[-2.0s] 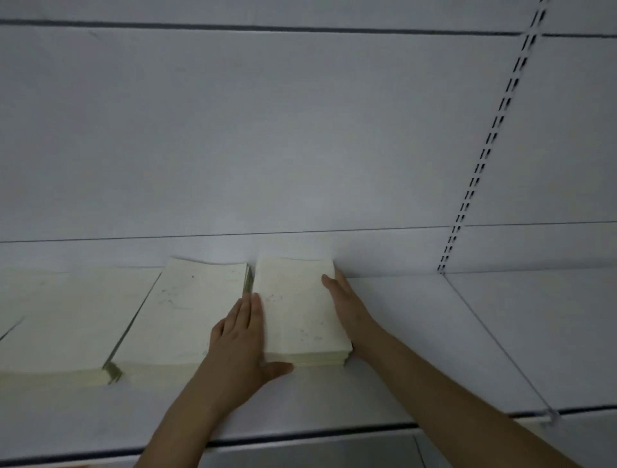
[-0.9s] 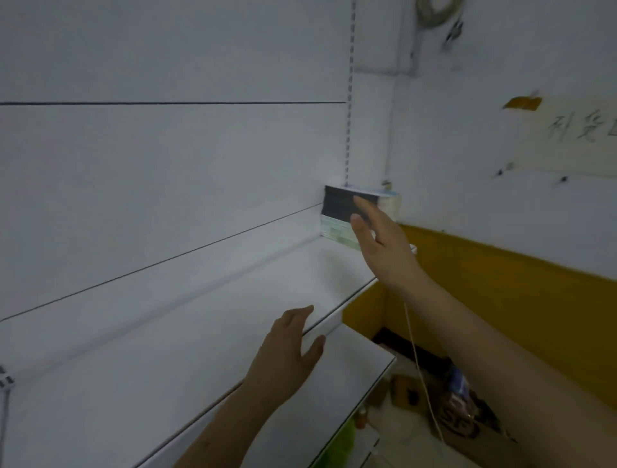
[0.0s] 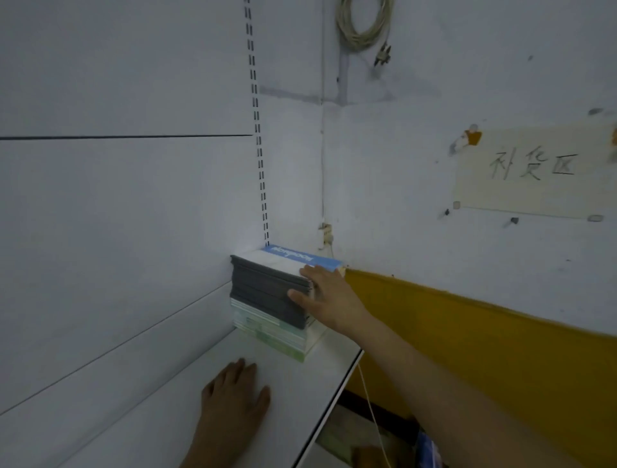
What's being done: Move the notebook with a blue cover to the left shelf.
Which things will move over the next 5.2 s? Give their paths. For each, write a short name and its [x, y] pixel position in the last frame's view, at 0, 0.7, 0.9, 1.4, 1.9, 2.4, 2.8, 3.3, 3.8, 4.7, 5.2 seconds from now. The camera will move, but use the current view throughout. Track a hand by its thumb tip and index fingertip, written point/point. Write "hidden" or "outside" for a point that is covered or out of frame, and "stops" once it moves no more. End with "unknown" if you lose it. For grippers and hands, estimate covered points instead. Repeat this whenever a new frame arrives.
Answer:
bunch of blue-covered notebooks: [286, 262] [227, 349] [253, 371] [229, 351] [243, 366] [238, 357] [242, 357] [164, 402] hidden hidden hidden
left hand: [265, 388]/[256, 355] [232, 355]/[235, 344] [244, 369]/[248, 363] [183, 341]/[226, 330] [231, 365]/[237, 357] [193, 345]/[236, 349] [221, 348]/[221, 343] outside unknown
right hand: [291, 288]/[302, 269] [254, 351]/[248, 323] [277, 288]/[292, 255] [220, 404]/[222, 382] [284, 293]/[295, 257] [245, 420]/[233, 389] [261, 346]/[272, 307] [183, 364]/[185, 362] unknown

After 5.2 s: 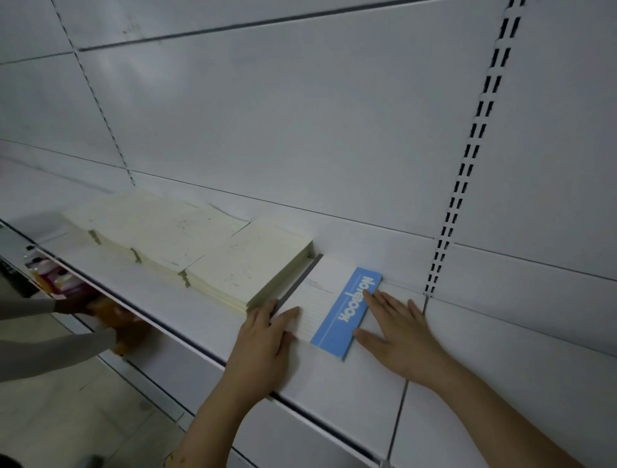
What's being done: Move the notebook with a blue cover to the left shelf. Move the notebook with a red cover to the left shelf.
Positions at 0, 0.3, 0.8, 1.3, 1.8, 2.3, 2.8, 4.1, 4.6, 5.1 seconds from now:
bunch of red-covered notebooks: hidden hidden hidden hidden hidden hidden hidden hidden outside [459, 351]
left hand: [287, 330]/[294, 303] [312, 335]/[318, 302] outside unknown
right hand: [352, 328]/[365, 286] [394, 278]/[405, 249] outside unknown

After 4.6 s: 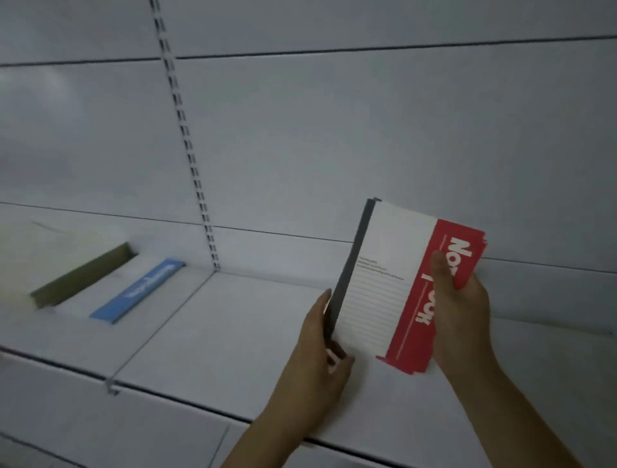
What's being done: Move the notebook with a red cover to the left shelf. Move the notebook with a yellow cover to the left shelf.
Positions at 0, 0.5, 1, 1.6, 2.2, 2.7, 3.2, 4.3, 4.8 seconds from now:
bunch of red-covered notebooks: [403, 286] [208, 297] [210, 311] [212, 310] [203, 298] stops
bunch of yellow-covered notebooks: outside outside outside outside outside outside outside [589, 365] [563, 362]
left hand: [357, 355]/[335, 290] [142, 331]/[141, 288] [116, 323]/[143, 297] [111, 317]/[141, 295] [241, 301]/[259, 292] [548, 404]/[560, 385] outside [561, 330]/[582, 349] [576, 360]/[580, 355]
right hand: [434, 255]/[423, 262] [220, 264]/[221, 259] [223, 292]/[232, 285] [214, 294]/[224, 278] [270, 217]/[282, 201] outside outside [605, 436]/[602, 395] outside

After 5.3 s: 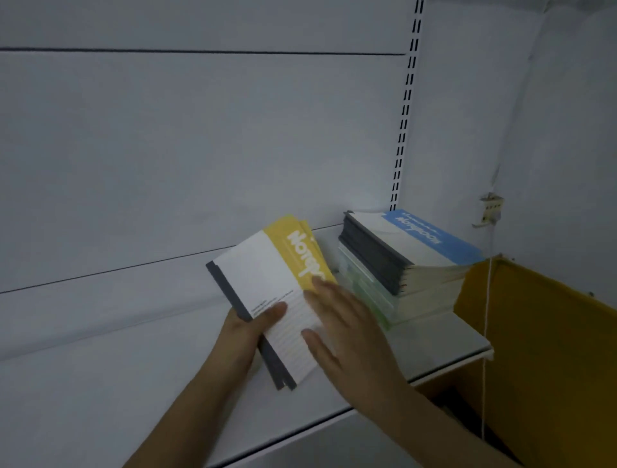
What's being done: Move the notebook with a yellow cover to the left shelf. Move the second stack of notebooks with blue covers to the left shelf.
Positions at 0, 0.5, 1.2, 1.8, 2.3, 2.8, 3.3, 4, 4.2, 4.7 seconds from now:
bunch of yellow-covered notebooks: [278, 294] [294, 310] [5, 396] [20, 409] [30, 407] outside outside stops
second bunch of blue-covered notebooks: [410, 237] [410, 237] [410, 237] [410, 237] [410, 237] [410, 237] [410, 237] [386, 232] [314, 276] [318, 316]
left hand: [288, 308]/[280, 288] [298, 346]/[299, 322] outside outside outside outside [154, 386]/[170, 332] [340, 284]/[354, 295] [311, 260]/[334, 260] [320, 314]/[326, 307]
right hand: [302, 328]/[304, 289] [302, 277]/[304, 269] [19, 358]/[2, 352] [9, 383]/[32, 370] [33, 383]/[43, 359] [3, 368]/[38, 346] [124, 249]/[153, 219] [402, 261]/[396, 244] [326, 345]/[328, 296] [404, 258]/[401, 251]

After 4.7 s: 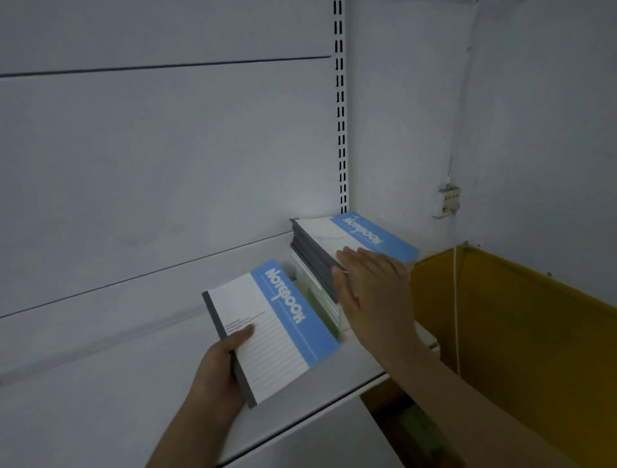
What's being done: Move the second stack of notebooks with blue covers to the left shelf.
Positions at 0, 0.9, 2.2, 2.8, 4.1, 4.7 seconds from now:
second bunch of blue-covered notebooks: [270, 328] [252, 328] [203, 321] outside outside outside
left hand: [261, 330]/[271, 320] [244, 322]/[256, 320] [203, 373]/[160, 326] outside outside outside
right hand: [336, 266]/[340, 256] [331, 268]/[336, 254] [234, 290]/[232, 291] [53, 366]/[55, 363] outside outside

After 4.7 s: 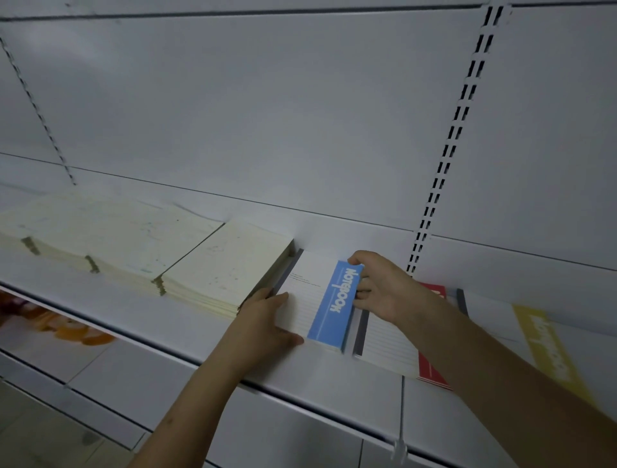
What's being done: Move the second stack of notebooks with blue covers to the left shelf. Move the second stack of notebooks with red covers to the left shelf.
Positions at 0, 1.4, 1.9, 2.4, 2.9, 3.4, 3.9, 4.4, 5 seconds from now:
left hand: [302, 334]/[285, 285] [573, 387]/[566, 333] outside outside outside outside outside outside outside
right hand: [345, 264]/[347, 271] outside outside outside outside unknown

